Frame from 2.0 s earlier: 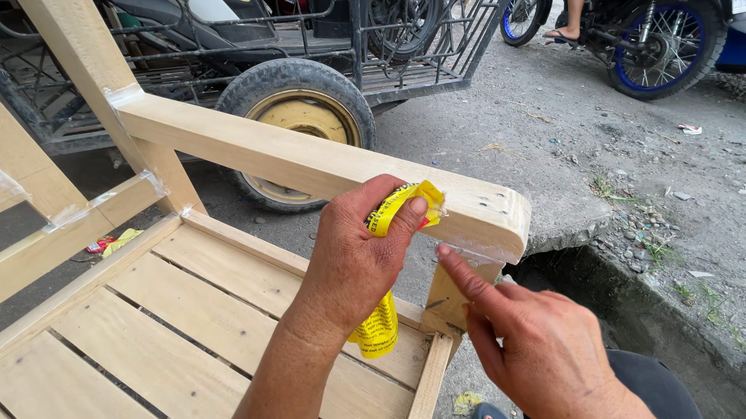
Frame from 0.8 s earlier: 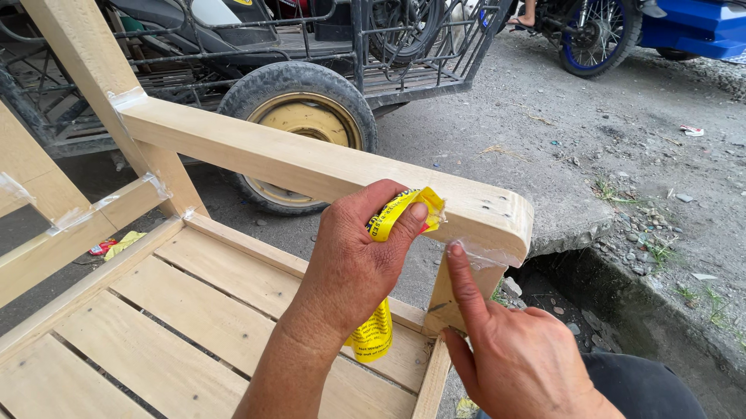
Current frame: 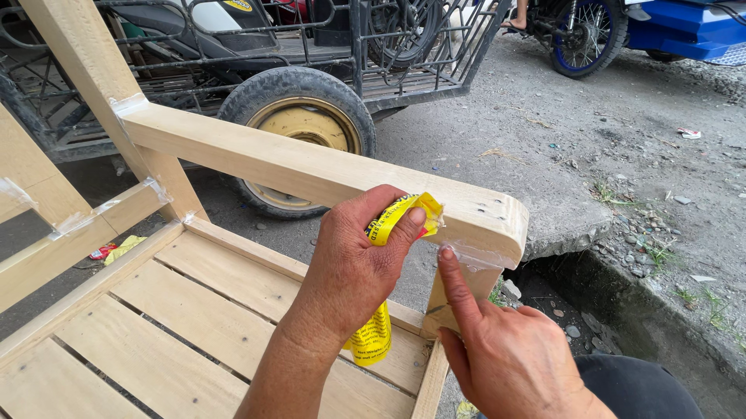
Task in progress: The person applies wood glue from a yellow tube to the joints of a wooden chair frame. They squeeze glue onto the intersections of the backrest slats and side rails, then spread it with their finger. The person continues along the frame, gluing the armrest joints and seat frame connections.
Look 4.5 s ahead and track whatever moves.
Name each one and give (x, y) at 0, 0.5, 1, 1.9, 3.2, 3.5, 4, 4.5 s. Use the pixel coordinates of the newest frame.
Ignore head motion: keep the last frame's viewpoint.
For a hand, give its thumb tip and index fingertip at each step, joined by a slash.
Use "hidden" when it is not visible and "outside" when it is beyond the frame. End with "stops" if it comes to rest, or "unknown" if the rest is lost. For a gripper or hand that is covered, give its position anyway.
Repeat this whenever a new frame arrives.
yellow wood glue tube: (394, 216) (398, 220) (408, 220) (425, 221) (421, 212) (387, 211) (358, 197) (365, 202)
left hand: (426, 211)/(417, 223) (429, 215)/(420, 226) (442, 215)/(432, 224) (459, 216)/(446, 222) (458, 200)/(446, 219) (416, 192)/(409, 214) (381, 175)/(382, 192) (389, 180)/(388, 199)
right hand: (446, 339)/(450, 250) (487, 347)/(505, 263) (493, 346)/(513, 267) (571, 319)/(570, 263) (515, 257)/(472, 213) (471, 245)/(434, 216) (486, 206)/(443, 183) (486, 206)/(435, 198)

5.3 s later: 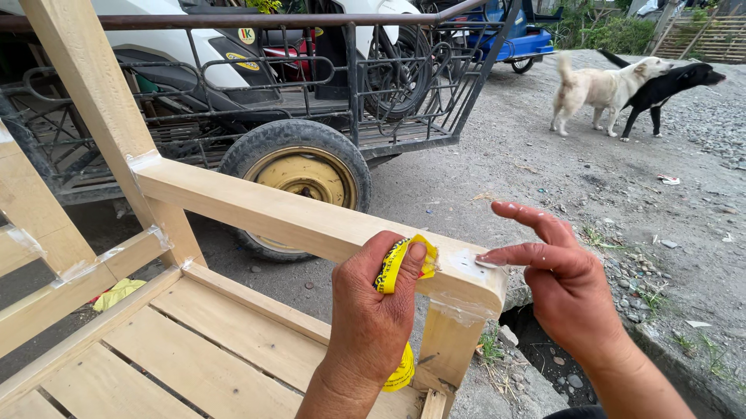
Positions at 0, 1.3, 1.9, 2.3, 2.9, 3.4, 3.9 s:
yellow wood glue tube: (394, 263) (406, 273) (410, 271) stops
left hand: (423, 241)/(417, 261) (439, 251)/(432, 267) (441, 248)/(436, 265) (448, 252)/(440, 266) (442, 250)/(435, 264) (443, 252)/(436, 264) (444, 258)/(434, 266)
right hand: (525, 270)/(484, 258) (540, 263)/(489, 262) (543, 254)/(492, 253) (518, 250)/(485, 251) (525, 257)/(469, 258) (530, 250)/(490, 257) (513, 255)/(463, 249)

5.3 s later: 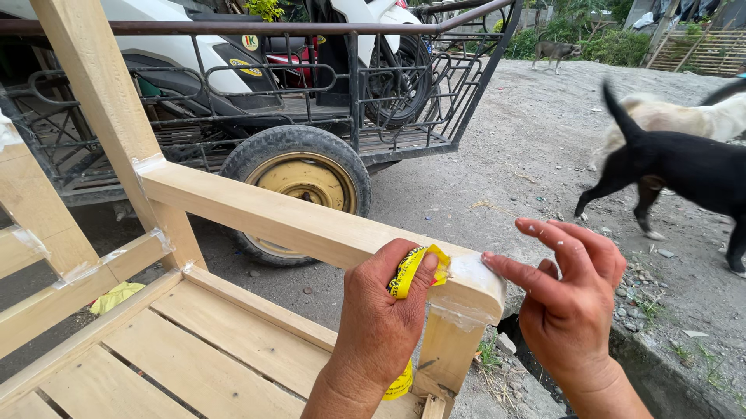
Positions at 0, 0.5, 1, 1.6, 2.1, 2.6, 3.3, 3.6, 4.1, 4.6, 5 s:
yellow wood glue tube: (407, 271) (404, 269) (394, 267) (398, 267) (393, 263) (419, 290) (431, 355) (438, 385) (432, 383) (432, 390) (422, 399)
left hand: (436, 256)/(426, 265) (433, 252)/(428, 265) (422, 250)/(417, 262) (427, 251)/(423, 261) (426, 241)/(425, 256) (393, 238)/(425, 259) (441, 365)/(457, 348) (448, 355)/(471, 343) (460, 386)/(455, 373) (453, 396)/(433, 394) (444, 406)/(429, 394)
right hand: (540, 269)/(487, 255) (492, 285)/(456, 259) (530, 257)/(473, 239) (509, 262)/(459, 250) (520, 280)/(488, 241) (433, 346)/(424, 303) (445, 385)/(437, 360) (445, 407)/(423, 383) (505, 415)/(484, 367) outside/(452, 387) outside/(444, 397)

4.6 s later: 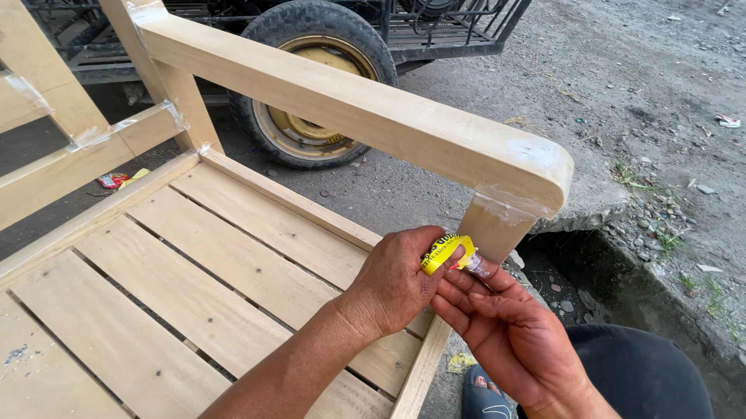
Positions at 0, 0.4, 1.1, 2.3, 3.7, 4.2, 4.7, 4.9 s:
yellow wood glue tube: (443, 253) (432, 262) (435, 263) (439, 266) (448, 272) (450, 270) (441, 260) (442, 260)
left hand: (462, 257)/(443, 257) (452, 266)/(439, 260) (434, 276)/(430, 262) (449, 275)/(439, 248) (462, 281)/(449, 254) (462, 281)/(450, 251) (451, 265)/(444, 251) (461, 263)/(440, 256)
right hand: (477, 292)/(460, 257) (467, 295)/(451, 266) (473, 305)/(465, 277) (505, 309)/(460, 278) (486, 344)/(455, 283) (488, 345)/(457, 286) (468, 348)/(458, 292) (481, 342)/(455, 278)

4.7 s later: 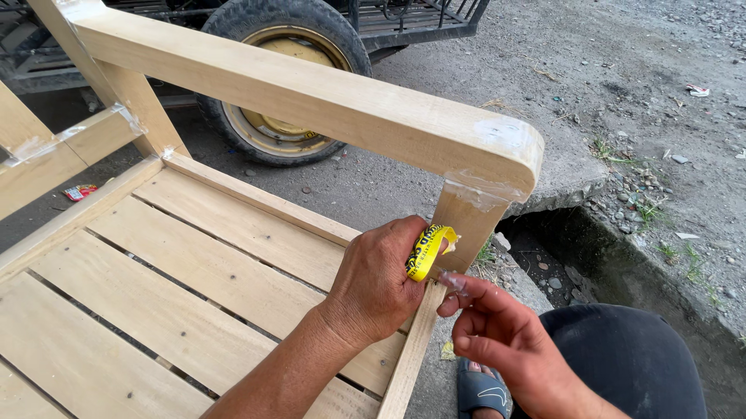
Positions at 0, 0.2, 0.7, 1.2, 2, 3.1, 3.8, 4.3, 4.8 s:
yellow wood glue tube: (425, 253) (426, 253) (420, 255) (404, 243) (411, 248) stops
left hand: (436, 256)/(427, 242) (446, 254)/(424, 249) (443, 250)/(425, 253) (430, 232)/(413, 239) (434, 241)/(421, 241) stops
right hand: (461, 342)/(446, 284) (474, 336)/(442, 270) (483, 321)/(441, 262) (463, 318)/(446, 270) (471, 305)/(442, 248) (471, 306)/(435, 244) (466, 321)/(430, 266) (468, 348)/(466, 286) (437, 355)/(453, 278)

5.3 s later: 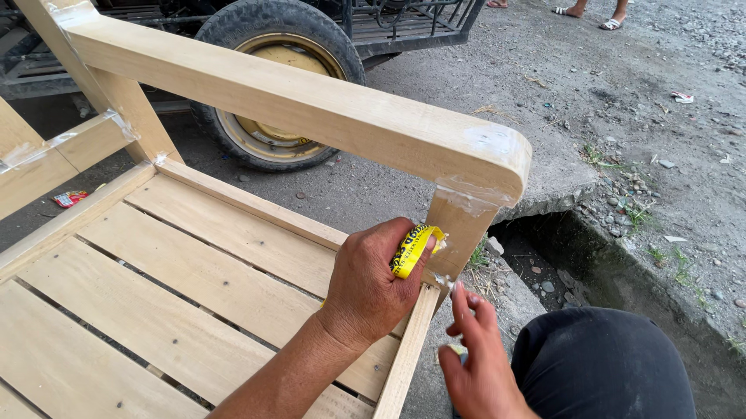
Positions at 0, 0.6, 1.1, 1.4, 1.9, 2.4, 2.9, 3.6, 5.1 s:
yellow wood glue tube: (411, 250) (410, 248) (407, 247) (408, 246) (408, 244) (408, 242) (415, 234) (400, 252) (396, 235)
left hand: (434, 241)/(419, 243) (433, 241)/(417, 241) (430, 239)/(414, 240) (431, 238)/(417, 238) (431, 237)/(416, 239) (431, 235)/(418, 235) (429, 216)/(436, 241) (401, 222)/(409, 227) (421, 224)/(402, 211)
right hand: (445, 350)/(455, 280) (456, 350)/(447, 287) (456, 343)/(436, 279) (458, 335)/(427, 273) (466, 334)/(440, 279) (466, 336)/(433, 281) (406, 325)/(422, 257) (404, 289)/(390, 274) (364, 265)/(363, 243)

